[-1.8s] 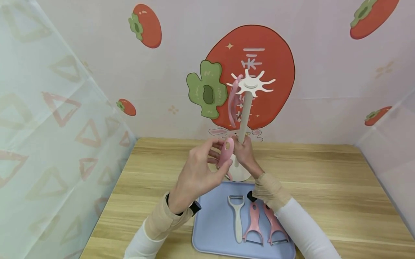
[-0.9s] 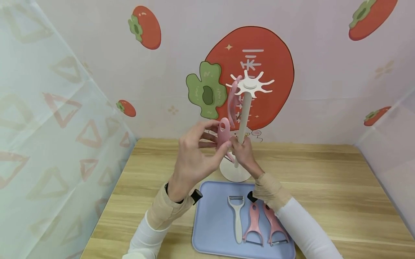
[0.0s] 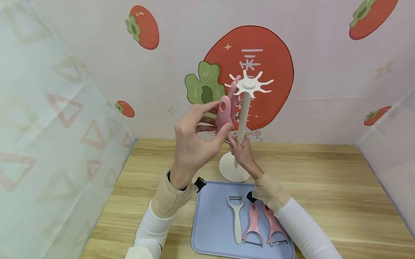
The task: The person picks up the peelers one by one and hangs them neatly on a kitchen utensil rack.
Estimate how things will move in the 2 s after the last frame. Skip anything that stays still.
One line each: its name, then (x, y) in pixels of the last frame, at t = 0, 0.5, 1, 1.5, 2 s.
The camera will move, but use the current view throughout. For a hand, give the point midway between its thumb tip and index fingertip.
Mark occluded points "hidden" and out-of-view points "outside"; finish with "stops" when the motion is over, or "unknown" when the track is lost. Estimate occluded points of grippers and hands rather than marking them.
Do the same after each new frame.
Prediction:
pink peeler: (224, 118) (225, 113) (230, 108) (234, 108) (236, 108)
left hand: (222, 115) (222, 108) (229, 105) (232, 102) (234, 102)
right hand: (227, 142) (227, 142) (225, 136) (227, 138) (228, 130)

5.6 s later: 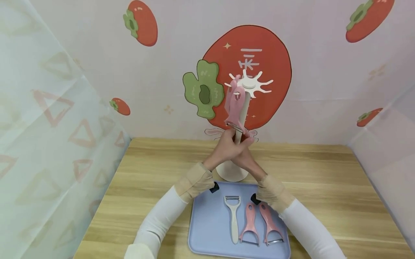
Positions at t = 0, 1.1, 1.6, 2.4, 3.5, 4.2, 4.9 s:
pink peeler: (270, 222) (270, 222) (270, 222) (270, 222) (268, 221) (270, 220) (277, 192)
left hand: (249, 140) (249, 128) (246, 132) stops
right hand: (225, 145) (236, 166) (244, 176) (260, 204) (264, 225) (268, 222) (274, 187)

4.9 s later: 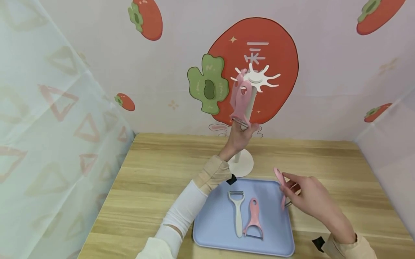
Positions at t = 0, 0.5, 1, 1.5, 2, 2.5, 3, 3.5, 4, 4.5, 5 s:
pink peeler: (283, 188) (288, 172) (290, 157) (292, 140) (292, 128) (289, 117) (289, 105) (282, 103) (275, 104) (269, 104) (265, 104)
right hand: (278, 183) (284, 169) (288, 156) (290, 141) (291, 130) (288, 119) (285, 107) (280, 105) (273, 106) (267, 106) (262, 106)

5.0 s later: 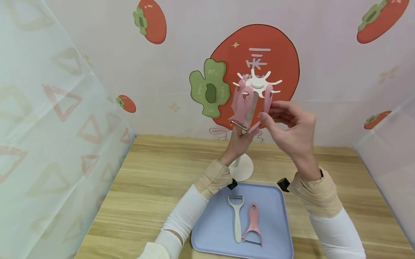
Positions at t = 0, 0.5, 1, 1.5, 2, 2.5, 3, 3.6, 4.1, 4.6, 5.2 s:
right hand: (263, 111) (263, 113) (265, 116) (269, 128) (268, 144) (265, 161) (256, 186) (251, 202) (251, 212) (249, 214) (249, 215)

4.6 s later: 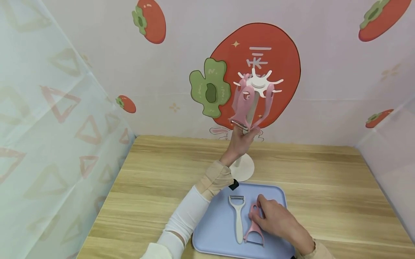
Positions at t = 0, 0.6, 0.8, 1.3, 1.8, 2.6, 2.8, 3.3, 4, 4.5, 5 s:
pink peeler: (255, 223) (256, 221) (256, 220) (259, 221) (265, 217) (273, 199) (275, 194) (283, 171) (284, 148) (287, 137) (290, 130)
right hand: (250, 214) (250, 216) (250, 217) (255, 221) (260, 216) (268, 197) (268, 192) (276, 170) (280, 147) (284, 135) (286, 128)

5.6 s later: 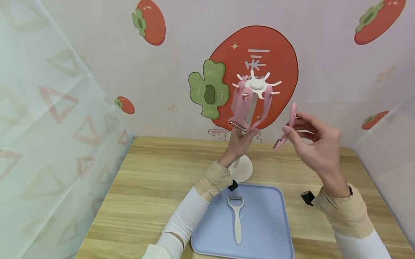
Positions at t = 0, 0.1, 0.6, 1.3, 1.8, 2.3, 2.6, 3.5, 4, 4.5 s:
pink peeler: (290, 125) (293, 123) (296, 112) (288, 100) (282, 99) (278, 100) (276, 102) (272, 104) stops
right hand: (287, 124) (289, 121) (293, 108) (286, 95) (280, 94) (276, 95) (273, 98) (269, 103) (273, 109) (269, 137)

